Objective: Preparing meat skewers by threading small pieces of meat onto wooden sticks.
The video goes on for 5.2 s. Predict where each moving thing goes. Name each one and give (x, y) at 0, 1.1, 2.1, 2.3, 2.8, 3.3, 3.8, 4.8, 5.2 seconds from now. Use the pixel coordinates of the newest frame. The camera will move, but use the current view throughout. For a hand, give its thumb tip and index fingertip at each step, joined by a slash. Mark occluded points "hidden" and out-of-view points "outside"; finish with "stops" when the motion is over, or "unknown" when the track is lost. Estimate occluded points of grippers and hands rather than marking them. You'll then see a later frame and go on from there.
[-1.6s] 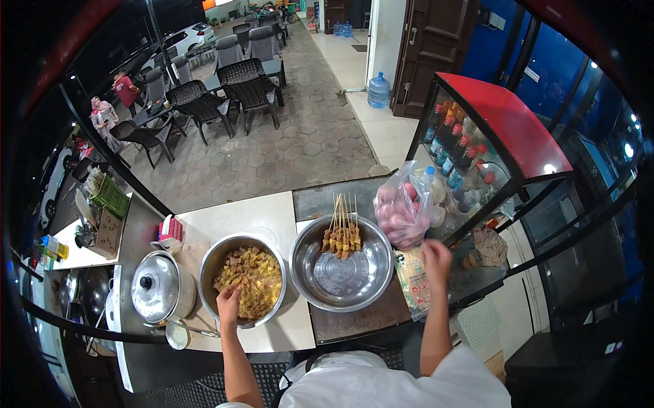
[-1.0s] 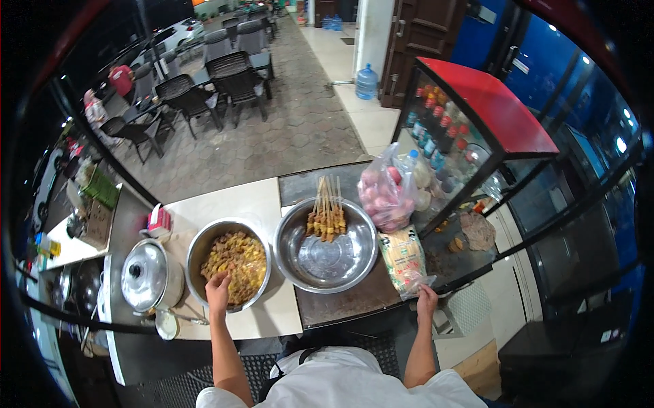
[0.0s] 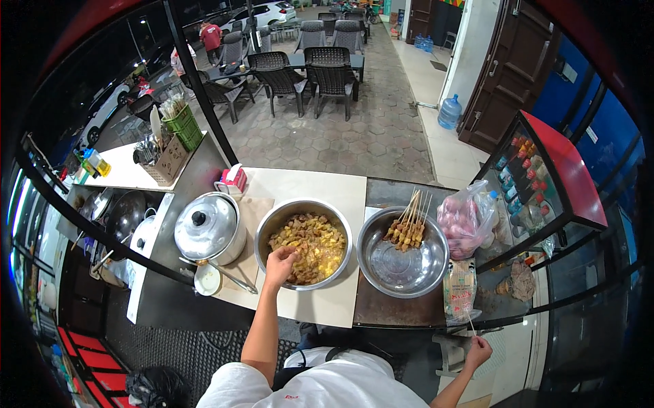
wooden skewer: (473, 327) (386, 267) (393, 268) (393, 268) (380, 267) (376, 275) (388, 283) (316, 260) (322, 266)
marinated meat pieces: hidden hidden hidden hidden hidden hidden (320, 219) (306, 253) (310, 255)
left hand: (297, 254)/(295, 250) (300, 255)/(305, 246) (304, 246)/(304, 240) (306, 246)/(305, 242) (310, 237)/(310, 234) (313, 236)/(313, 229) (329, 225)/(325, 223) (305, 243)/(312, 243) (304, 245)/(311, 245)
right hand: (476, 339)/(477, 338) (387, 277)/(383, 270) (396, 278)/(390, 272) (396, 279)/(391, 273) (384, 280)/(376, 275) (380, 288)/(373, 284) (390, 296)/(385, 292) (325, 275)/(318, 274) (331, 283)/(323, 284)

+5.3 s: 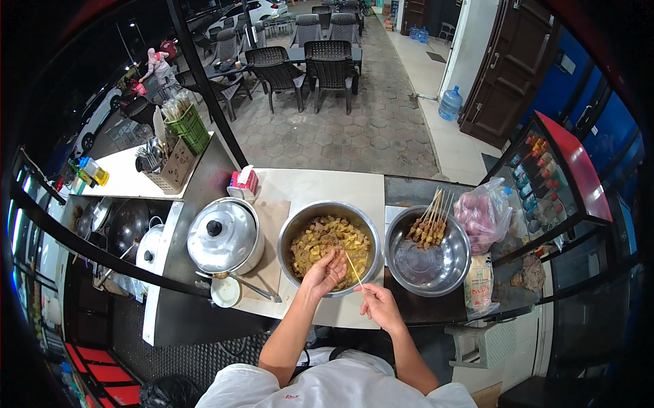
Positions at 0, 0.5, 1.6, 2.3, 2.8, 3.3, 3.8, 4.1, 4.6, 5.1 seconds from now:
marinated meat pieces: (337, 259) (340, 265) (341, 270) (342, 267) (346, 267) (344, 261) (343, 259) (345, 258) (348, 258) (350, 262)
left hand: (331, 251)/(337, 251) (337, 253)/(342, 254) (342, 259)/(343, 261) (344, 258)/(345, 263) (348, 258)/(348, 262) (341, 250)/(348, 254) (343, 250)/(349, 251) (343, 251)/(350, 251) (345, 251)/(353, 251) (349, 252)/(356, 253)

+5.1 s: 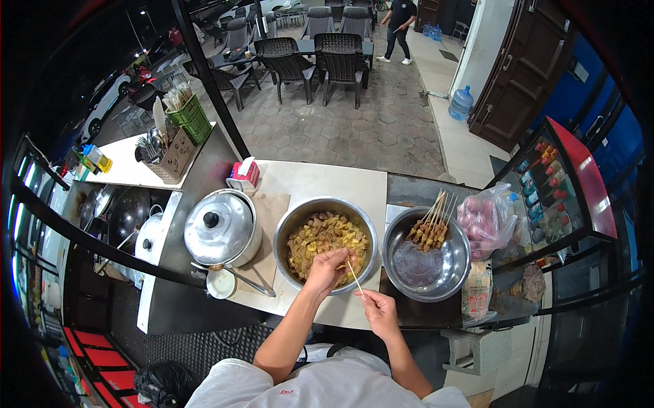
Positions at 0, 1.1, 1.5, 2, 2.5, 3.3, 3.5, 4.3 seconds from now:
wooden skewer: (355, 276) (349, 269) (349, 269) (346, 272) (344, 270) (339, 267) (340, 262) (336, 258)
marinated meat pieces: (345, 261) (340, 252) (339, 250) (339, 254) (339, 253) (333, 248) stops
left hand: (344, 251)/(352, 252) (335, 243)/(348, 245) (338, 244)/(346, 245) (340, 248)/(347, 247) (337, 247)/(345, 245) stops
right hand: (364, 296)/(356, 294) (357, 285)/(349, 283) (357, 285)/(356, 279) (354, 287)/(344, 285) (353, 287)/(344, 287) (350, 285)/(343, 289) (352, 286)/(352, 284) (348, 285)/(345, 287)

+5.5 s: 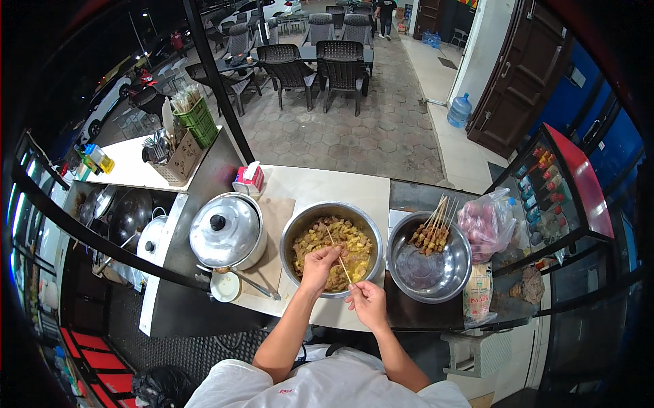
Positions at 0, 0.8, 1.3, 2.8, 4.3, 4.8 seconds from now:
wooden skewer: (339, 259) (344, 260) (341, 257) (357, 260) (346, 277) (348, 279)
marinated meat pieces: (336, 253) (340, 255) (339, 254) (348, 244) (334, 255) (335, 257)
left hand: (338, 248)/(344, 248) (344, 251)/(348, 252) (343, 251)/(348, 253) (333, 239)/(336, 235) (324, 252)/(328, 255) (328, 253)/(332, 256)
right hand: (352, 286)/(350, 290) (352, 285)/(350, 288) (348, 280)/(345, 283) (367, 280)/(363, 280) (362, 303)/(356, 300) (365, 304)/(358, 302)

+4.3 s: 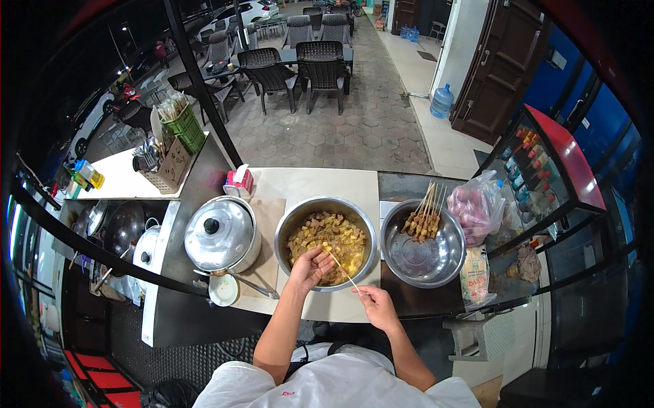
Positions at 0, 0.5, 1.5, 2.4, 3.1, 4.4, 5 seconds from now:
wooden skewer: (342, 269) (345, 271) (352, 272) (345, 264) (339, 258) (347, 258) (346, 254)
marinated meat pieces: (328, 249) (330, 250) (342, 256) (339, 256) (334, 251) (345, 256) (344, 251)
left hand: (318, 247)/(323, 250) (322, 248)/(326, 250) (333, 252)/(336, 255) (329, 245)/(332, 248) (329, 240)/(332, 241) (346, 248)/(351, 251) (332, 238)/(336, 244)
right hand: (361, 293)/(354, 292) (364, 295)/(357, 293) (368, 293)/(361, 290) (357, 281)/(354, 277) (352, 273)/(348, 270) (359, 273)/(351, 274) (359, 270)/(351, 271)

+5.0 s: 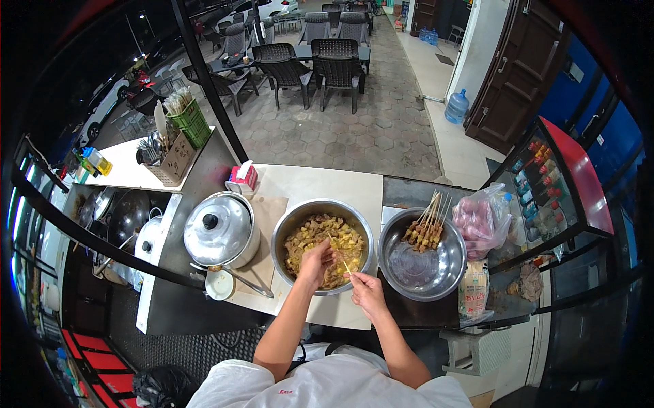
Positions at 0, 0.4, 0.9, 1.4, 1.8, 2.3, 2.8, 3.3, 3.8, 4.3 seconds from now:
wooden skewer: (341, 259) (337, 260) (336, 260) (346, 262) (370, 268) (360, 274) (352, 262) (350, 265) (345, 268) (341, 271)
marinated meat pieces: (340, 256) (335, 255) (332, 252) (342, 255) (368, 259) (358, 265) (349, 255) (344, 258) (340, 261) (336, 265)
small marinated meat chunk: hidden hidden hidden hidden hidden (320, 226) (320, 241) (321, 249) (328, 255) (327, 255)
left hand: (329, 242)/(333, 248) (331, 241)/(335, 242) (331, 251)/(334, 251) (322, 242)/(326, 241) (322, 238)/(322, 230) (324, 226)/(324, 223) (321, 236)/(323, 234) (324, 246)/(323, 247) (329, 253)/(331, 254) (325, 251)/(328, 253)
right hand: (353, 276)/(345, 277) (348, 277)/(341, 278) (348, 278)/(340, 278) (353, 277)/(345, 276) (373, 286)/(366, 283) (364, 294)/(358, 291) (362, 281)/(357, 279) (364, 283)/(358, 282) (358, 287)/(353, 286) (355, 291)/(351, 290)

